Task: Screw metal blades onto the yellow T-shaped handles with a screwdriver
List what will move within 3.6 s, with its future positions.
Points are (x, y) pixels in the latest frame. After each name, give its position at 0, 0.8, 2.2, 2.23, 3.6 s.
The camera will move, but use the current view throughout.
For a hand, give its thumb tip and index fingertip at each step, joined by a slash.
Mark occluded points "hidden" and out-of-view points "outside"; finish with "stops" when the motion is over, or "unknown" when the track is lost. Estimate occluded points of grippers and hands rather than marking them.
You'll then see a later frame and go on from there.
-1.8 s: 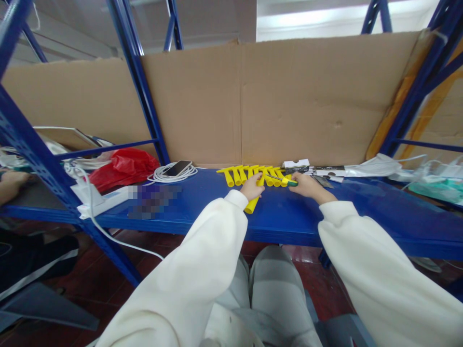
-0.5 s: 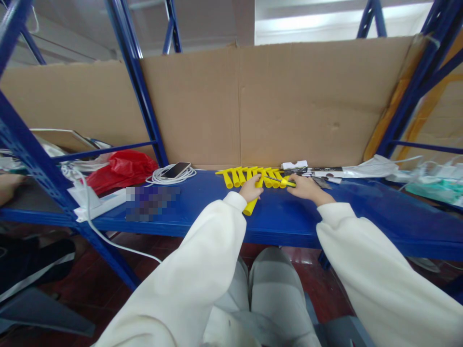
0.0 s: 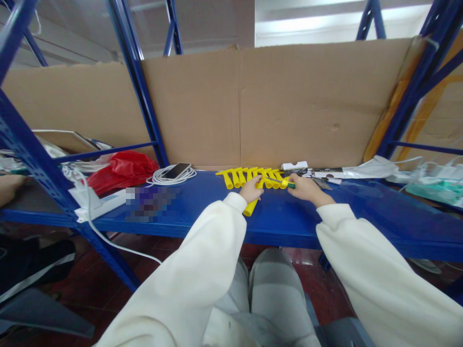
green and yellow screwdriver: (287, 184) (287, 184) (287, 185) (287, 185) (287, 195)
left hand: (261, 191)/(262, 175) (262, 192)/(262, 175) (261, 191)/(263, 175) (261, 191)/(262, 175) (269, 192)/(278, 176)
right hand: (289, 188)/(287, 182) (288, 189)/(287, 185) (288, 190)/(286, 185) (289, 190)/(286, 186) (275, 180)/(280, 183)

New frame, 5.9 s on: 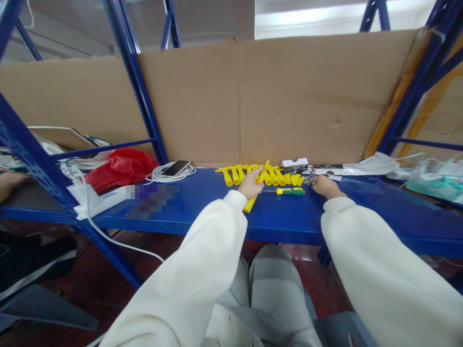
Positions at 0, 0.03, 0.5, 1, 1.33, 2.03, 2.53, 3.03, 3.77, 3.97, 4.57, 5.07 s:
yellow T-shaped handle: hidden hidden hidden (256, 190) (270, 187) (279, 182) (286, 179) (269, 169) (265, 182) stops
metal blade: hidden hidden hidden hidden hidden hidden hidden hidden (284, 173) (289, 170) (320, 179) (318, 178)
right hand: (314, 186)/(307, 183) (314, 186)/(306, 183) (314, 185)/(308, 183) (313, 184)/(307, 182) (310, 180)/(305, 179) (317, 175)/(317, 172) (310, 179)/(306, 179) (305, 185)/(300, 186) (285, 183)/(287, 184) (295, 175)/(294, 178) (319, 177)/(328, 180) (319, 176)/(326, 175)

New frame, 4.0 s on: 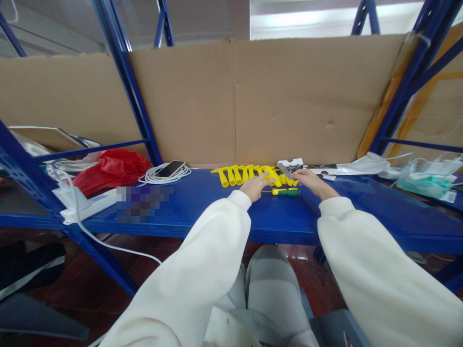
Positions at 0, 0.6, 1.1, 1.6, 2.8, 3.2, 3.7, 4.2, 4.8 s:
yellow T-shaped handle: (260, 183) (260, 183) (260, 183) (261, 184) (261, 184) (261, 184) (261, 183) (261, 180) (277, 176)
metal blade: (285, 171) (315, 179) (313, 178) hidden hidden hidden hidden hidden hidden
small yellow clamp plate: hidden hidden hidden (282, 175) (291, 176) (290, 179) hidden hidden hidden
left hand: (257, 187)/(275, 180) (257, 188)/(275, 181) (258, 188)/(276, 181) (260, 189)/(279, 180) (260, 189)/(275, 181) (261, 189)/(277, 182) (260, 184)/(272, 174) (259, 182)/(265, 177) (268, 187)/(278, 175)
right hand: (290, 175)/(290, 179) (314, 177)/(323, 180) (314, 176)/(320, 175) (286, 176)/(276, 167) (296, 178)/(295, 174) (295, 180)/(293, 178) (283, 170)/(280, 171) (270, 179)/(269, 175) (296, 163)/(295, 161)

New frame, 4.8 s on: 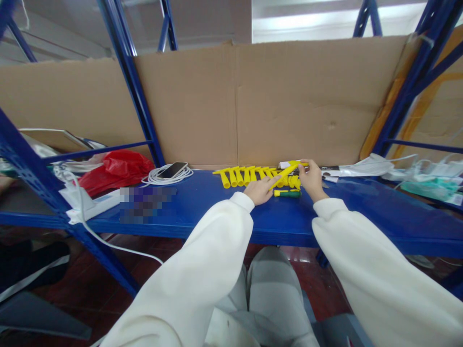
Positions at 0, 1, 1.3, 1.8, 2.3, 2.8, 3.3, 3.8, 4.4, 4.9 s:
yellow T-shaped handle: (279, 177) (219, 177) (217, 179) (217, 179) (215, 178) (214, 178) (213, 176) (211, 167) (207, 153) (215, 152)
left hand: (270, 189)/(280, 176) (221, 178)/(222, 173) (224, 180)/(223, 179) (229, 180)/(226, 179) (224, 181)/(223, 174) (224, 178)/(218, 172) (220, 179)/(213, 175) unknown
right hand: (298, 165)/(297, 162) (295, 171)/(291, 172) (294, 172)/(290, 172) (294, 174)/(290, 174) stops

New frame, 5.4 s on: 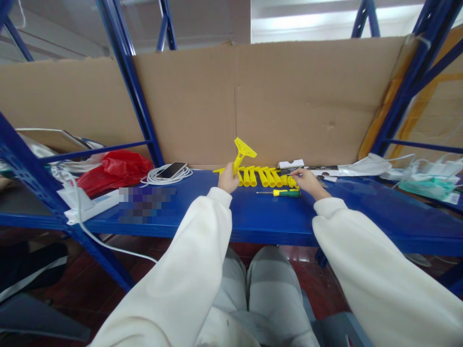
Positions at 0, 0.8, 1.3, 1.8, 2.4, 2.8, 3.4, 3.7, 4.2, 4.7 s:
yellow T-shaped handle: (237, 162) (250, 186) (250, 186) (250, 186) (250, 185) (250, 185) (256, 179) (261, 180) stops
metal blade: hidden hidden (313, 180) (313, 180) (313, 179) (312, 179) (274, 172) (277, 168) (272, 175) (273, 176)
left hand: (236, 174)/(238, 164) (254, 188)/(254, 181) (254, 188)/(253, 182) (254, 188)/(252, 182) (254, 188)/(252, 182) (254, 188)/(252, 182) (259, 178)/(258, 172) (264, 181)/(264, 174) stops
right hand: (294, 177)/(288, 176) (308, 175)/(304, 173) (312, 181)/(313, 181) (311, 180)/(320, 181) (308, 179)/(321, 181) (314, 178)/(317, 177) (282, 179)/(284, 181) (283, 178)/(285, 179) (280, 184)/(282, 186) (278, 186)/(283, 188)

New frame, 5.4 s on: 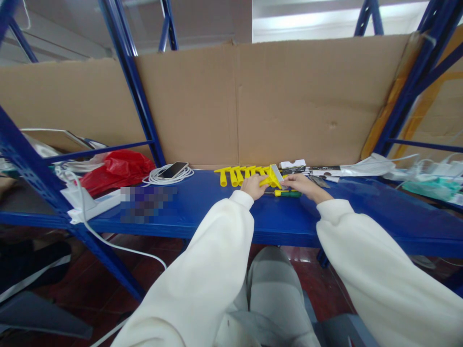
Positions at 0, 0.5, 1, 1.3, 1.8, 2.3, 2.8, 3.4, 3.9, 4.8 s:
metal blade: (277, 173) (278, 174) (278, 173) (278, 175) (279, 175) (279, 175) (279, 175) (281, 178) (288, 188) (280, 183)
left hand: (267, 185)/(268, 176) (268, 184)/(269, 176) (267, 184)/(269, 176) (265, 185)/(270, 173) (267, 185)/(277, 178) (271, 186)/(278, 180) (271, 186)/(278, 179) (269, 186)/(279, 182) (274, 190)/(286, 183) (270, 189)/(277, 182)
right hand: (277, 183)/(282, 187) (277, 182)/(282, 186) (279, 182)/(283, 186) (277, 184)/(281, 187) (276, 183)/(282, 188) (276, 185)/(282, 188) (276, 183)/(282, 187) (278, 187)/(282, 188) (279, 175)/(288, 181) (297, 187)/(300, 186)

